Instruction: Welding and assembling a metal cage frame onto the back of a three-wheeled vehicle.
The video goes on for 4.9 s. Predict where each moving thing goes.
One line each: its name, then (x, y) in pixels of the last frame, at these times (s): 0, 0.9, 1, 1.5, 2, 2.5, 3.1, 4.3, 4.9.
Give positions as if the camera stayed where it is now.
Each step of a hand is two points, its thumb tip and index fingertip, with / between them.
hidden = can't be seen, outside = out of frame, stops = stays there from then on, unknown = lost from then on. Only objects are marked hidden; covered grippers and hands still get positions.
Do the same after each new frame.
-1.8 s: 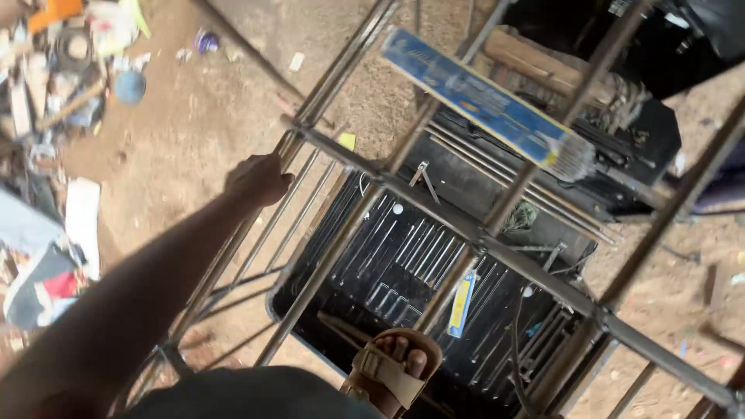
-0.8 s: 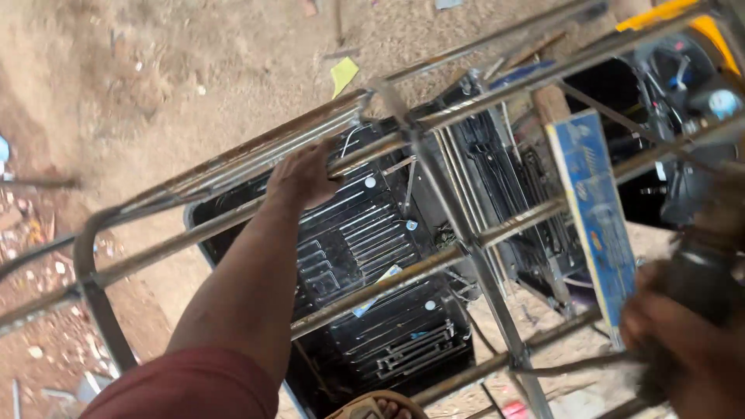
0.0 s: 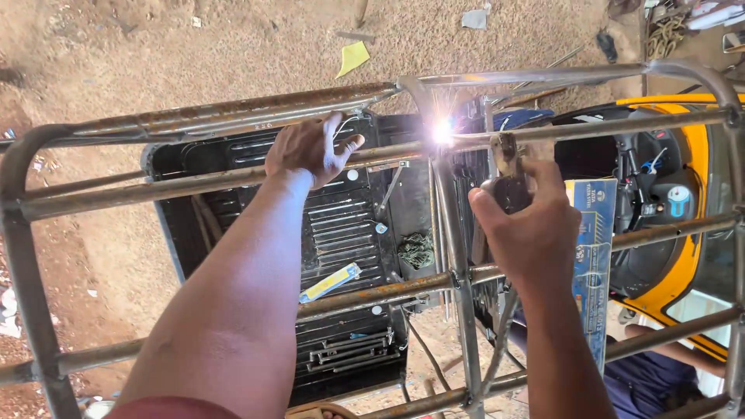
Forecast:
welding electrode holder with cable: (508, 186) (522, 188) (519, 187) (512, 187) (512, 184) (528, 179) (506, 184) (502, 179) (500, 184)
left hand: (361, 141)/(343, 118) (352, 133)/(331, 94) (348, 133)/(331, 99) (349, 133)/(332, 101) (355, 131)/(338, 102) (351, 130)/(336, 102) (346, 128)/(333, 101) stops
right hand: (479, 193)/(513, 171) (495, 195)/(522, 182) (489, 198)/(521, 175) (482, 196)/(523, 168) (481, 194)/(515, 164) (495, 185)/(534, 158) (475, 193)/(512, 167) (472, 188)/(510, 169) (471, 195)/(517, 165)

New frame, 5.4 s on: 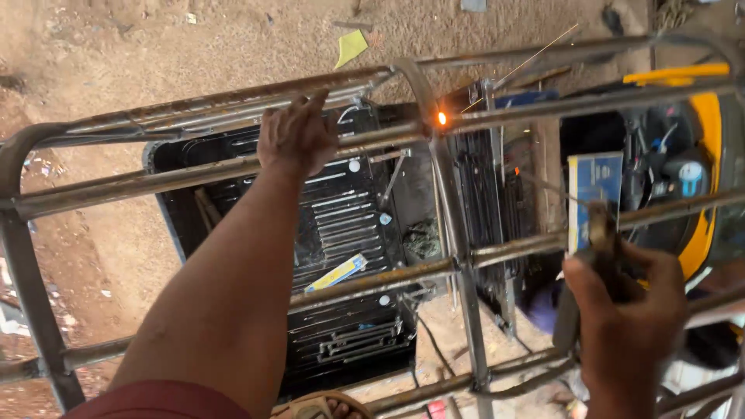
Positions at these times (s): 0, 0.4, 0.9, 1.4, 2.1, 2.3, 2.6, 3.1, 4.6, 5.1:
welding electrode holder with cable: (603, 265) (557, 338) (536, 338) (540, 338) (534, 328) (533, 326) (531, 326) (527, 323) outside outside
left hand: (334, 113)/(324, 91) (325, 101)/(313, 83) (322, 100)/(310, 86) (327, 99)/(315, 84) (316, 100)/(305, 87) (313, 98)/(303, 86) (311, 100)/(301, 89) (311, 98)/(302, 86) (416, 395)/(406, 375) (422, 403)/(417, 383)
right hand: (573, 262)/(613, 256) (531, 340)/(569, 326) (518, 342)/(540, 324) (523, 342)/(541, 323) (518, 332)/(539, 317) (519, 332)/(536, 311) (514, 329)/(537, 318) (512, 327)/(531, 314) outside/(568, 418) outside/(565, 415)

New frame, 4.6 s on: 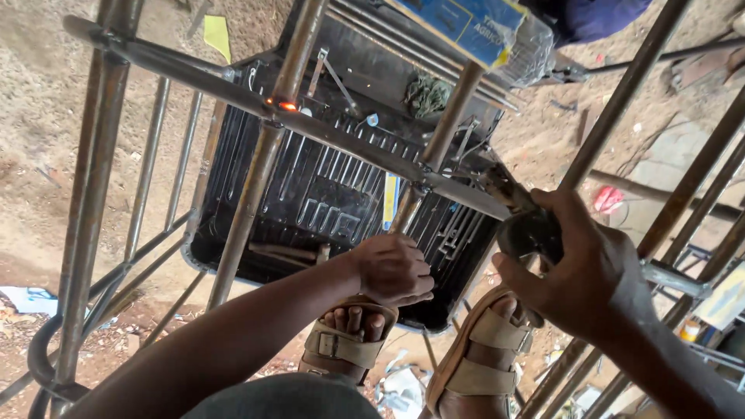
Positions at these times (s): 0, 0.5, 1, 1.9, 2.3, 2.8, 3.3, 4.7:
welding electrode holder with cable: (526, 221) (520, 217) (515, 211) (520, 212) (524, 210) (518, 218) (517, 218) (475, 262)
left hand: (428, 293)/(405, 285) (429, 297)/(413, 285) (425, 293)/(414, 287) (421, 297)/(413, 289) (427, 301)/(412, 289) (426, 301)/(413, 289) (429, 299)/(410, 290) (444, 313)/(436, 292)
right hand: (498, 257)/(531, 203) (493, 251)/(528, 203) (493, 246)/(523, 199) (497, 246)/(522, 198) (503, 242)/(528, 199) (491, 248)/(523, 207) (500, 248)/(525, 193) (450, 287)/(480, 252)

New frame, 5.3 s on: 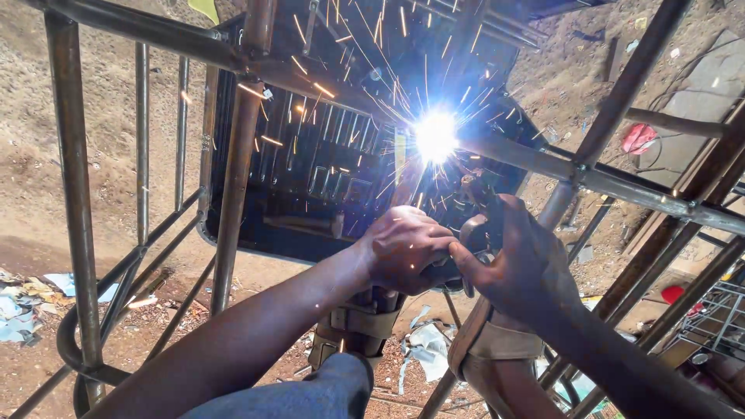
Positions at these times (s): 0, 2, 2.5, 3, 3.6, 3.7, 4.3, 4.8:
welding electrode holder with cable: (485, 221) hidden (610, 206) (603, 203) stops
left hand: (452, 275)/(448, 255) (556, 289)/(531, 274) (549, 229)/(539, 226) (529, 241)/(532, 232) (546, 232)/(551, 220) (544, 233)/(553, 221) (536, 237)/(540, 225) (541, 232)/(549, 217)

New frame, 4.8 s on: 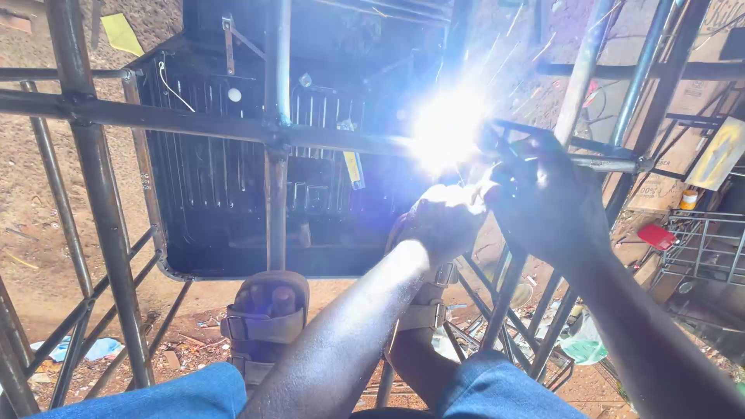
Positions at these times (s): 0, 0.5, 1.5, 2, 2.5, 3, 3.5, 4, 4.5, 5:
welding electrode holder with cable: (506, 165) (503, 168) (505, 164) (506, 162) (505, 164) (495, 196) (493, 193) (493, 194) (545, 190) (609, 189)
left hand: (475, 204)/(481, 188) (466, 216)/(469, 210) (469, 213)/(476, 204) (474, 230)/(469, 222) (476, 239)/(469, 227) (473, 261)/(465, 256) (462, 256)/(458, 259) (467, 259)/(460, 252) (458, 264)/(456, 258) (462, 271)/(459, 255)
right hand: (488, 186)/(519, 145) (484, 194)/(514, 157) (487, 183)/(521, 140) (486, 181)/(519, 146) (486, 184)/(516, 147) (480, 218)/(508, 181) (475, 217)/(494, 181) (475, 219)/(498, 181) (516, 206)/(540, 174) (581, 200)/(614, 183)

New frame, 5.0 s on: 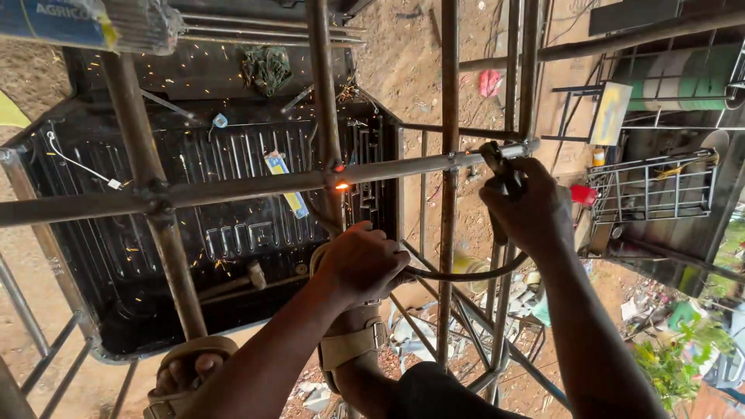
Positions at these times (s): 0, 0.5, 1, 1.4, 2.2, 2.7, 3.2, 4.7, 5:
right hand: (483, 192)/(508, 170) (477, 185)/(494, 166) (480, 180)/(503, 160) (477, 184)/(502, 165) (481, 177)/(505, 160) (479, 176)/(494, 160) (479, 181)/(507, 168) (475, 188)/(503, 172) (482, 183)/(508, 172)

